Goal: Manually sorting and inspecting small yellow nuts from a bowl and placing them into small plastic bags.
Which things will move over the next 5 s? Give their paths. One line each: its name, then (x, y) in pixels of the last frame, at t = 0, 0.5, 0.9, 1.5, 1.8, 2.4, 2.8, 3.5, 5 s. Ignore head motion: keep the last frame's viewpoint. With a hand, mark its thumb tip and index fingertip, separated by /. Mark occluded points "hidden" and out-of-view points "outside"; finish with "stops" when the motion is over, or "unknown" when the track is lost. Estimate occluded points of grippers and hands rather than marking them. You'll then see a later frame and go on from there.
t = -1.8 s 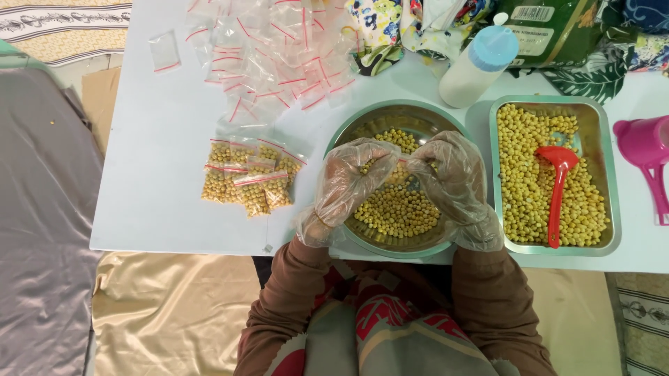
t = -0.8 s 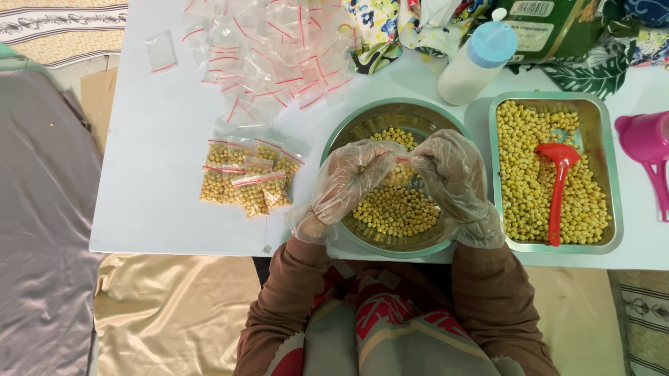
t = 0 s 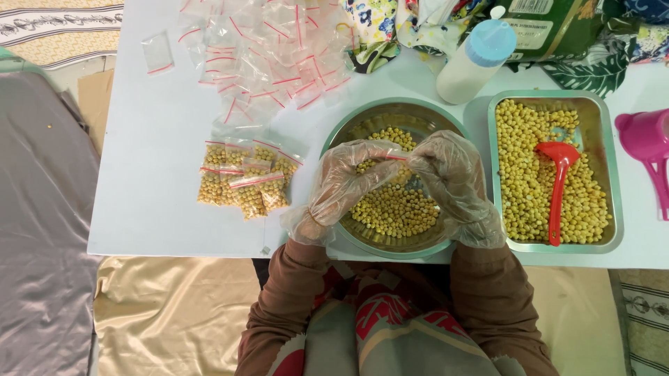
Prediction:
small zip bag of yellow nuts: (397, 170) (396, 171) (398, 167) (396, 168) (393, 164) (381, 139) (226, 167) (263, 163) (255, 172)
left hand: (397, 163)/(400, 152) (395, 162)/(393, 152) (389, 157)/(388, 151) (384, 155)/(391, 147) (396, 165)/(395, 151) (366, 174)/(335, 125) (242, 184)/(185, 161) (285, 175)/(233, 137) (359, 184)/(373, 158)
right hand: (418, 147)/(412, 150) (412, 144)/(416, 161) (431, 142)/(418, 138) (407, 162)/(411, 152) (406, 147)/(414, 139) (403, 123)/(405, 114) (255, 152)/(253, 144) (284, 170)/(268, 132) (415, 187)/(417, 170)

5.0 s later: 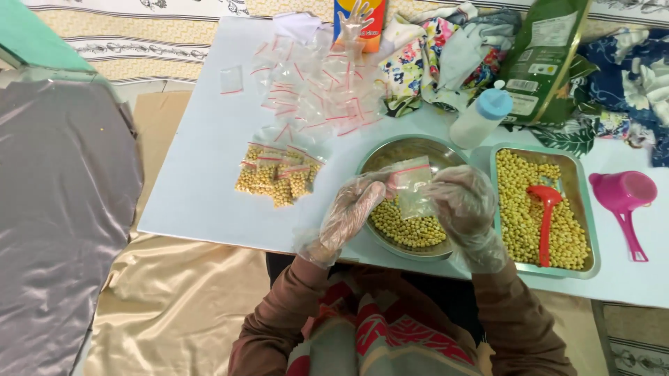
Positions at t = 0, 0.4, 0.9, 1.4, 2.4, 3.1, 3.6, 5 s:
small clear zip bag with red seal: (413, 187) (419, 197) (423, 201) (414, 215) (411, 211) (413, 209) (409, 207) (400, 205)
left hand: (385, 188)/(395, 173) (422, 178)/(423, 180) (424, 198)/(415, 192) (413, 198)/(417, 198) (403, 204)/(412, 200) (408, 199)/(403, 192) (420, 206)/(400, 208) (416, 223)/(400, 183)
right hand: (428, 192)/(429, 184) (444, 188)/(434, 181) (427, 199)/(430, 188) (430, 203)/(432, 198) (420, 203)/(426, 196) (419, 210)/(424, 204) (414, 209)/(420, 206) (406, 213)/(413, 211)

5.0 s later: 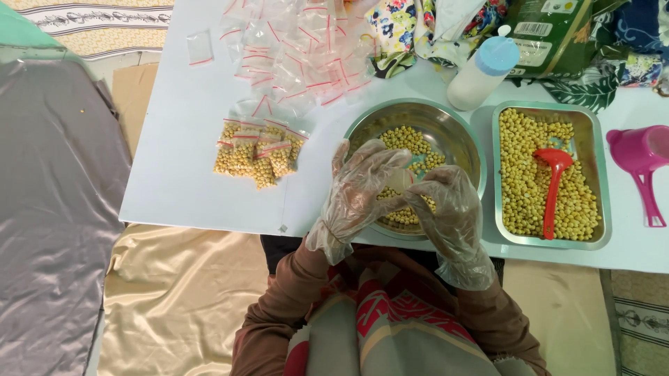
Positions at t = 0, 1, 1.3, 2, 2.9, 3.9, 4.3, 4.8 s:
small clear zip bag with red seal: (398, 181) (385, 172) (383, 164) (390, 162) (392, 157) (396, 168) (400, 174) (402, 174)
round steel bowl of nuts: (413, 169) (413, 169) (413, 169) (413, 169) (413, 169) (418, 188) (416, 189) (408, 187)
left hand: (416, 202)/(398, 155) (403, 179)/(391, 154) (403, 172)/(388, 145) (411, 166)/(396, 140) (411, 163)/(398, 135) (411, 178)/(403, 146) (411, 187)/(404, 156) (402, 175)/(390, 149)
right hand: (405, 190)/(413, 188) (406, 221)/(406, 211) (390, 171)/(398, 152) (404, 204)/(405, 180) (416, 168)/(417, 158) (399, 240)/(385, 219) (402, 195)/(406, 180) (427, 181)/(418, 175)

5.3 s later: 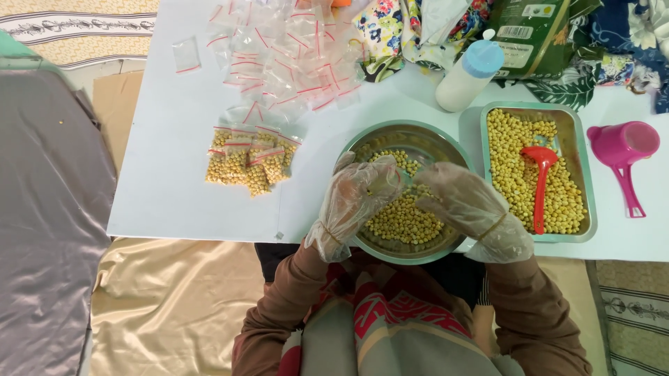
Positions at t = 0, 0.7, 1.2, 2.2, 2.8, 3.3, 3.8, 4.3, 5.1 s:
left hand: (394, 193)/(391, 171) (396, 195)/(395, 172) (403, 192)/(390, 156) (404, 199)/(392, 165) (395, 192)/(394, 169) (399, 188)/(399, 169) (395, 197)/(395, 175) (402, 196)/(395, 170) (392, 194)/(392, 169)
right hand: (414, 205)/(414, 180) (399, 187)/(395, 171) (400, 217)/(394, 202) (375, 239)/(376, 202) (397, 184)/(394, 171) (407, 219)/(408, 190) (413, 191)/(406, 182) (401, 231)/(399, 206) (412, 200)/(410, 188)

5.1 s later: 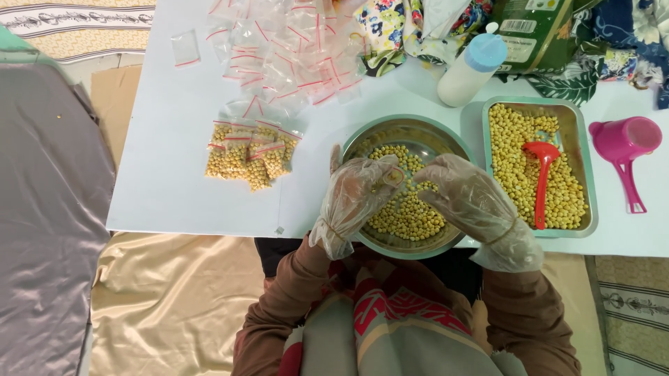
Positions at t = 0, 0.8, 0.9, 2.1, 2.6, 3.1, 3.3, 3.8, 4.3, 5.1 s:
small clear zip bag with red seal: (393, 179) (393, 176) (394, 177) (395, 178) (396, 180) (393, 181) (394, 182) (394, 182) (390, 181) (391, 165)
left hand: (394, 187)/(394, 162) (409, 193)/(397, 154) (400, 186)/(398, 163) (400, 187)/(397, 166) (397, 194)/(399, 165) (394, 193)/(399, 165) (395, 194)/(397, 164) (397, 192)/(397, 166) (394, 192)/(396, 166) (403, 188)/(398, 151)
right hand: (414, 194)/(411, 181) (408, 205)/(404, 178) (415, 207)/(409, 181) (395, 225)/(400, 206) (419, 183)/(414, 196) (409, 179)/(398, 163) (413, 206)/(411, 188) (414, 205)/(415, 199) (399, 187)/(395, 170) (405, 169)/(404, 164)

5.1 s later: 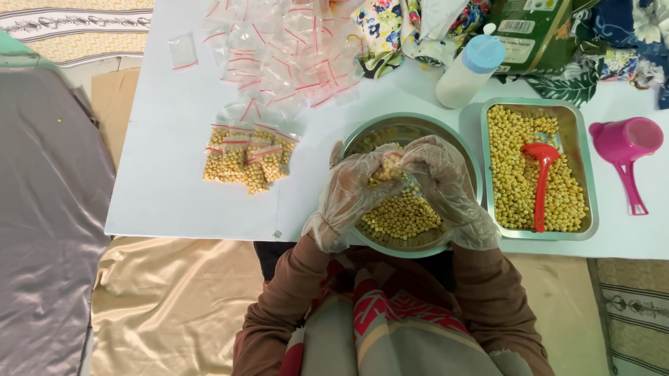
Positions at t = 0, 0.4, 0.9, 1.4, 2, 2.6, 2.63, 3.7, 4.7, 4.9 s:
small clear zip bag with red seal: (390, 166) (395, 166) (394, 172) (396, 181) (397, 186) (408, 165) (407, 165) (400, 183) stops
left hand: (403, 189)/(397, 152) (408, 191)/(397, 158) (411, 188)/(399, 165) (401, 180)/(389, 172) (397, 178)/(388, 174) (396, 177)/(398, 173) (400, 183)/(398, 168) (401, 178)/(395, 170) (390, 173)/(388, 169) (384, 164)/(394, 163)
right hand: (404, 170)/(404, 165) (404, 166)/(406, 161) (400, 169)/(410, 152) (388, 187)/(398, 161) (399, 179)/(407, 167) (423, 167)/(419, 167) (420, 170)/(420, 169) (401, 173)/(407, 170) (407, 179)/(414, 166) (414, 180)/(420, 182)

